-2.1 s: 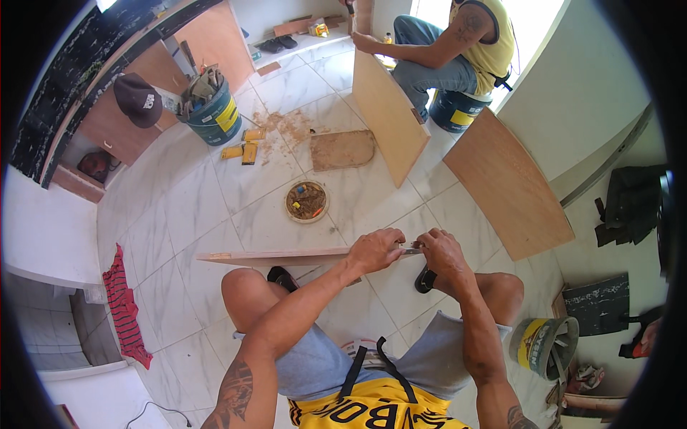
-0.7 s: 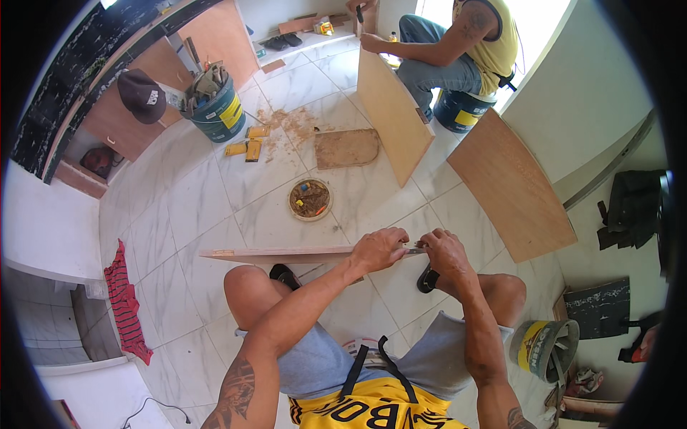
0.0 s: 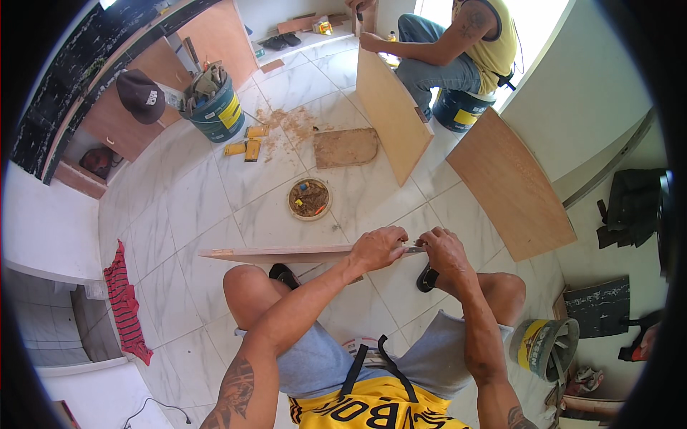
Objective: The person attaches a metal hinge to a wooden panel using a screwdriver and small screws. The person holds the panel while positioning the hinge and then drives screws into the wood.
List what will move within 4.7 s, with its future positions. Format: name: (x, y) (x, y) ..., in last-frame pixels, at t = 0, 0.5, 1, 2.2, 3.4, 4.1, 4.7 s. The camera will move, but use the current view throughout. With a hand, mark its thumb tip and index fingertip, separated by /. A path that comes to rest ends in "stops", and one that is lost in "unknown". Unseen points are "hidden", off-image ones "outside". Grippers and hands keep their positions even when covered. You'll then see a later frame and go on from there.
right hand: (426, 248)/(421, 243) (427, 247)/(421, 243) (426, 248)/(425, 240) (425, 245)/(423, 238) (427, 245)/(421, 238) (430, 246)/(430, 243) (436, 249)/(437, 246)

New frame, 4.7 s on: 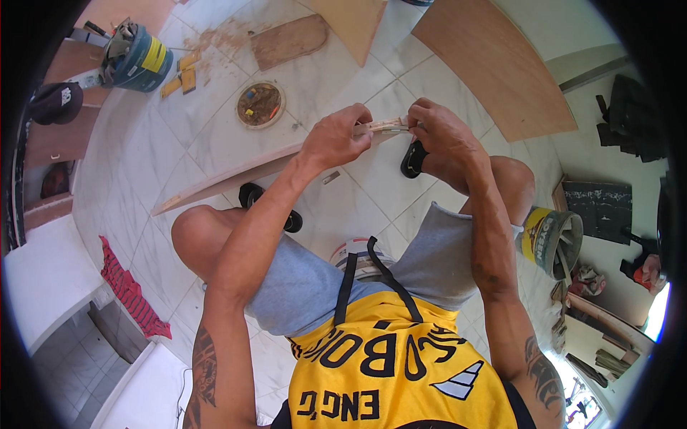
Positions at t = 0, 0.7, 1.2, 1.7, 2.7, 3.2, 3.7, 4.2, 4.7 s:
plywood panel with notched edge: (275, 161) (278, 159) (283, 159) (293, 164) (295, 162) (282, 159) (279, 160) stops
metal hinge: (394, 129) (396, 133) (404, 137) (426, 170) (411, 172) (410, 166) hidden hidden hidden
left hand: (369, 133)/(364, 123) (368, 136)/(372, 117) (377, 139)/(375, 123) (383, 150)/(375, 142) (385, 151)/(382, 140) (356, 144)/(365, 123) (352, 140)/(373, 128) (348, 131)/(371, 124) (348, 133)/(372, 125)
right hand: (415, 130)/(415, 126) (416, 134)/(416, 132) (427, 134)/(423, 134) (431, 151)/(422, 154) (401, 147)/(410, 132) (402, 141)/(406, 115) (401, 160)/(392, 131) (394, 155)/(386, 121) (396, 153)/(386, 124)

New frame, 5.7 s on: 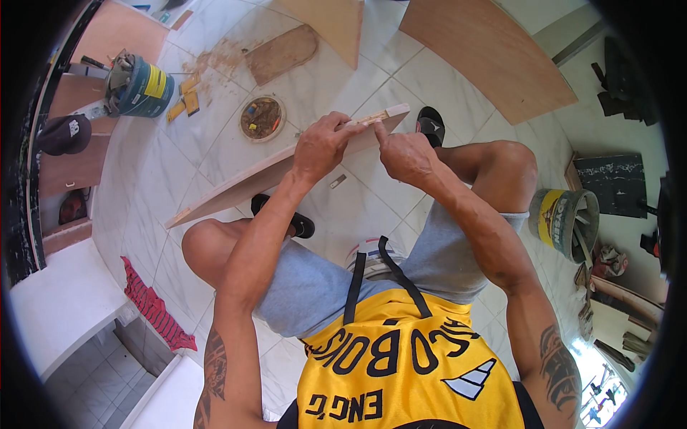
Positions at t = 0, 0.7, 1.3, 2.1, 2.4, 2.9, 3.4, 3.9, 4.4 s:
plywood panel with notched edge: (276, 169) (276, 170) (276, 170) (276, 170) (276, 172) (279, 172) (282, 170) (290, 176) (293, 175)
metal hinge: (405, 182) hidden hidden (402, 182) (401, 184) (404, 190) (404, 192) (417, 183) (419, 167)
right hand: (392, 150)/(381, 122) (392, 150)/(384, 124) (390, 150)/(385, 127) (385, 153)/(384, 126) (382, 157)/(385, 128) (381, 170)/(385, 159) (381, 175)/(383, 162) (395, 170)/(394, 155) (398, 151)/(405, 131)

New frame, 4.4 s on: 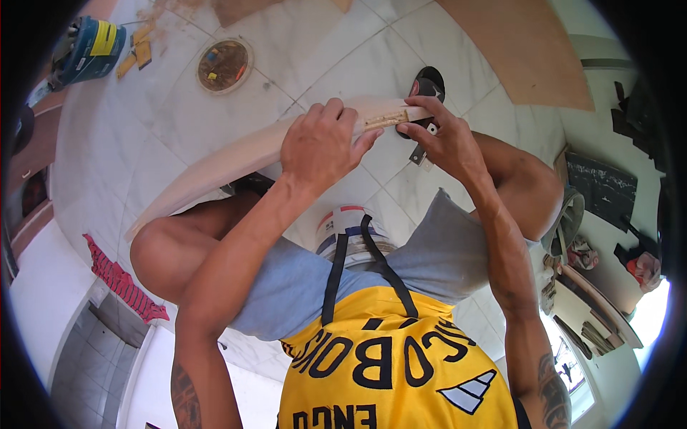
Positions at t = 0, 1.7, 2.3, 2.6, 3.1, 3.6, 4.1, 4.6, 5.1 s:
plywood panel with notched edge: (261, 149) (247, 144) (243, 148) (242, 147) (241, 149) (242, 149) (241, 148) (242, 147) (247, 146)
metal hinge: (423, 150) (410, 130) (387, 97) (382, 97) (377, 100) (378, 98) (371, 96) stops
left hand: (375, 135)/(350, 122) (358, 105)/(342, 89) (354, 107)/(351, 86) (356, 109)/(355, 90) (360, 113)/(361, 88) (361, 110)/(359, 93) stops
right hand: (400, 128)/(410, 101) (387, 102)/(401, 70) (405, 94)/(400, 75) (399, 87)/(398, 77) (391, 91)/(389, 84) (399, 99)/(397, 87) (392, 93)/(392, 80) (394, 101)/(391, 82) (395, 105)/(393, 89)

